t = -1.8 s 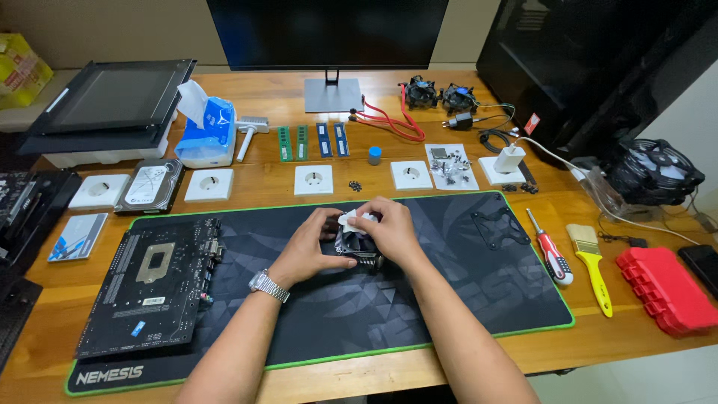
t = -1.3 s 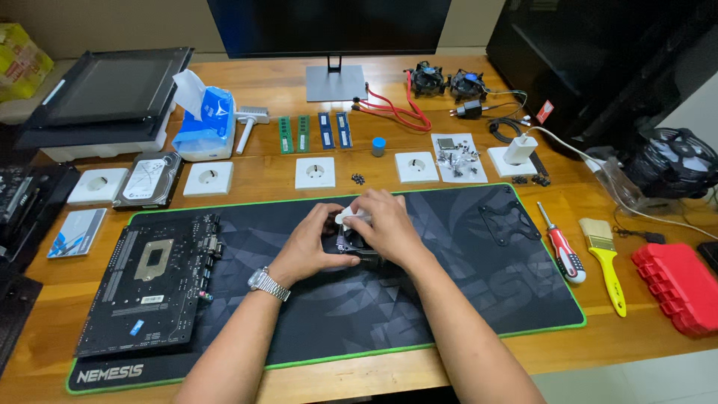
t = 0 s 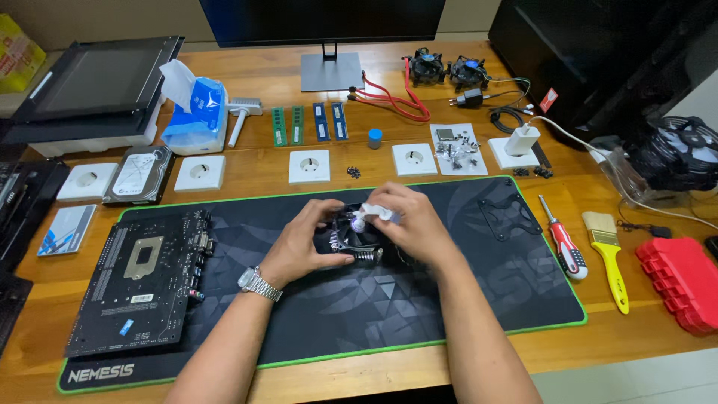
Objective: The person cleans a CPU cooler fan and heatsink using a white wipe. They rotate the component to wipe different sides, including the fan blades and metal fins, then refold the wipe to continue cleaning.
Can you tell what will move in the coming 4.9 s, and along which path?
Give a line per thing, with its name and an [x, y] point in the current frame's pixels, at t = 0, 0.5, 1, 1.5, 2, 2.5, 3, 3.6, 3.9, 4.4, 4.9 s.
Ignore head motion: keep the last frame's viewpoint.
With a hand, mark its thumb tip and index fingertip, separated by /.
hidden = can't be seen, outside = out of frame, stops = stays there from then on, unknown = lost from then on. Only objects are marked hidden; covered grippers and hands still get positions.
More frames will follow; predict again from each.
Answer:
black CPU cooler with purple hub: [356, 236] [339, 236] [321, 239] [320, 240] [323, 243] [322, 249] [329, 240] stops
white wipe: [374, 213] [365, 234] [348, 235] [356, 237] [405, 209] [365, 203] [338, 206] [335, 227] [338, 226] [351, 240] [353, 249]
left hand: [351, 261]/[341, 201] [350, 261]/[348, 221] [349, 261]/[346, 225] [351, 260]/[342, 230] [350, 260]/[341, 231] [351, 245]/[339, 219] [326, 210]/[323, 212] [334, 222]/[329, 219] [342, 222]/[337, 218] [333, 227]/[339, 218] [336, 236]/[337, 233]
right hand: [370, 218]/[363, 210] [361, 235]/[357, 232] [351, 248]/[350, 240] [355, 252]/[347, 241] [388, 218]/[388, 214] [354, 206]/[359, 197] [350, 200]/[351, 197] [333, 223]/[341, 209] [340, 223]/[346, 215] [346, 222]/[345, 211] [337, 244]/[340, 232]

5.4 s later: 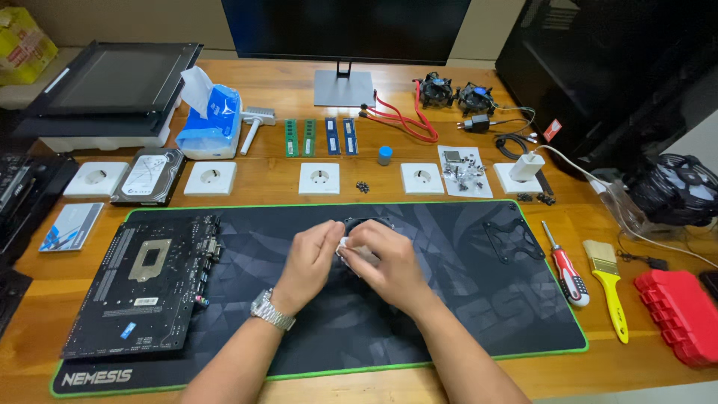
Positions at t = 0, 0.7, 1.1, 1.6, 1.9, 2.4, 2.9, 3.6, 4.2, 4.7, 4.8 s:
black CPU cooler with purple hub: [361, 236] [361, 236] [361, 236] [361, 236] [361, 236] [347, 249] [337, 247] [336, 250] [334, 250] [326, 250] [326, 250]
white wipe: [346, 246] [363, 236] [360, 242] [352, 242] [360, 235] [376, 248] [368, 247] [378, 248] [373, 241] stops
left hand: [338, 224]/[329, 252] [344, 232]/[346, 233] [347, 238]/[345, 239] [342, 233]/[340, 260] [337, 221]/[333, 257] [352, 270]/[348, 242] [355, 265]/[350, 256] [354, 265]/[348, 257] [353, 266]/[350, 254] [354, 267]/[346, 241] [354, 268]/[346, 242]
right hand: [341, 251]/[345, 244] [349, 245]/[350, 230] [351, 241]/[347, 233] [352, 242]/[344, 236] [355, 237]/[348, 224] [377, 253]/[368, 245] [375, 253]/[373, 254] [385, 249]/[383, 251] [378, 244]/[374, 243] [370, 251]/[368, 245] [377, 251]/[373, 248]

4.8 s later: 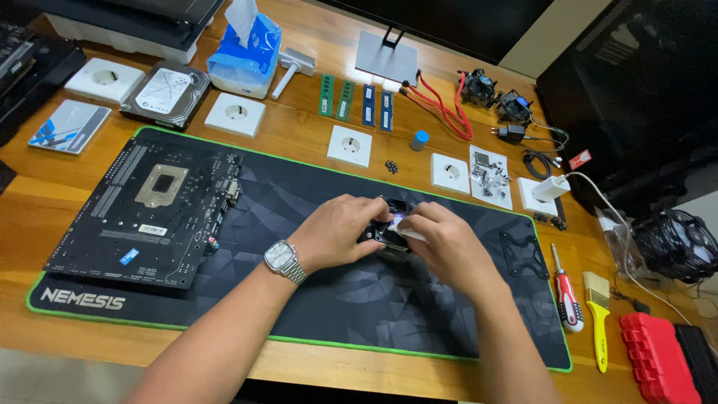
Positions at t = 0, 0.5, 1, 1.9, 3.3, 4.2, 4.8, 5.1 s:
white wipe: [405, 229] [392, 231] [444, 227] [397, 224] [396, 226] [409, 222] [395, 226] [394, 226]
left hand: [384, 249]/[382, 221] [381, 247]/[384, 218] [382, 249]/[384, 220] [382, 247]/[385, 215] [381, 247]/[391, 210] [381, 248]/[385, 216] [381, 249]/[383, 220] [380, 246]/[391, 208]
right hand: [409, 238]/[407, 234] [405, 235]/[399, 240] [425, 232]/[423, 220] [408, 235]/[406, 239] [405, 253]/[404, 249] [417, 229]/[408, 217] [401, 248]/[405, 248] [403, 245]/[403, 246]

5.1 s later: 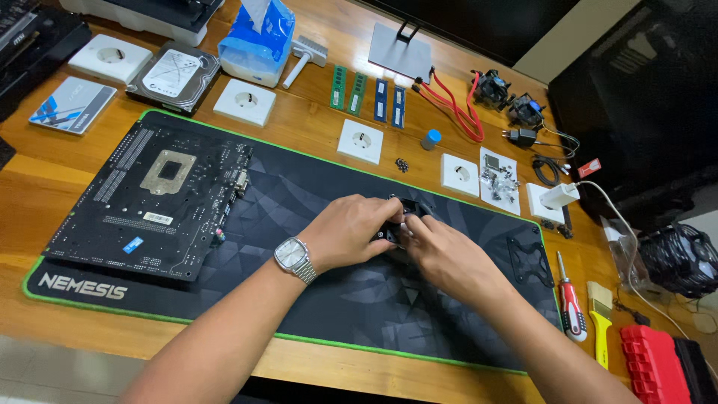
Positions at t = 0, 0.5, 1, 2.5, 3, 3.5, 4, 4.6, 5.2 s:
white wipe: [405, 226] [410, 227] [429, 239] [408, 229] [407, 230] [411, 230] [413, 227] [423, 225] [440, 231]
left hand: [390, 246]/[403, 207] [393, 246]/[402, 213] [392, 246]/[400, 214] [393, 247]/[398, 216] [393, 248]/[397, 217] [394, 249]/[396, 221] [393, 246]/[398, 220] [391, 246]/[399, 217] [394, 249]/[397, 223]
right hand: [413, 245]/[413, 247] [413, 244]/[412, 244] [425, 236]/[419, 228] [403, 251]/[405, 241] [419, 246]/[407, 234] [412, 233]/[412, 229] [410, 234]/[415, 232] [422, 235]/[434, 233] [437, 237]/[435, 230]

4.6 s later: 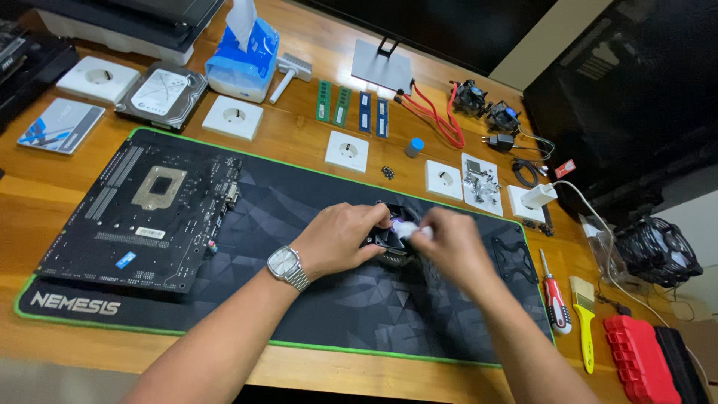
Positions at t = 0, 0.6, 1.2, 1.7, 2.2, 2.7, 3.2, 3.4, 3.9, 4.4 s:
white wipe: [408, 229] [425, 234] [405, 236] [424, 213] [437, 206] [413, 226] [421, 215] [408, 236] [424, 227] [413, 241]
right hand: [408, 239]/[420, 236] [423, 240]/[421, 234] [413, 248]/[409, 244] [421, 227]/[420, 217] [436, 220]/[428, 214] [421, 225]/[418, 221] [418, 230]/[419, 219] [404, 242]/[401, 239] [421, 230]/[424, 223] [415, 248]/[410, 240]

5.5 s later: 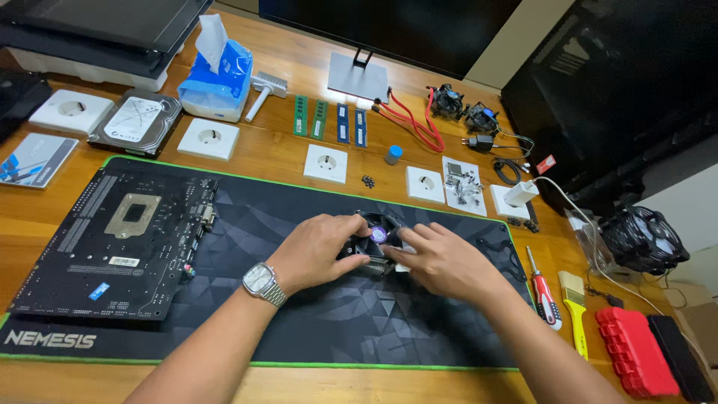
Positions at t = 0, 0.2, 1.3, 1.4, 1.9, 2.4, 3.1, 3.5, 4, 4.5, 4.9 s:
white wipe: [402, 263] [422, 230] [396, 235] [381, 243] [381, 235] [392, 231] [395, 229] [397, 235] [384, 235] [387, 228] [401, 218]
left hand: [363, 262]/[364, 234] [364, 261]/[363, 234] [372, 267]/[376, 235] [372, 266]/[378, 234] [374, 271]/[382, 227] [373, 271]/[381, 226] [376, 266]/[380, 235] stops
right hand: [411, 267]/[392, 254] [433, 246]/[416, 236] [398, 234]/[400, 231] [386, 245]/[386, 239] [394, 232]/[387, 231] [399, 237]/[391, 238] [396, 237]/[392, 232] [399, 247]/[393, 241] [398, 241]/[396, 239] [393, 242]/[393, 239] [411, 224]/[406, 223]

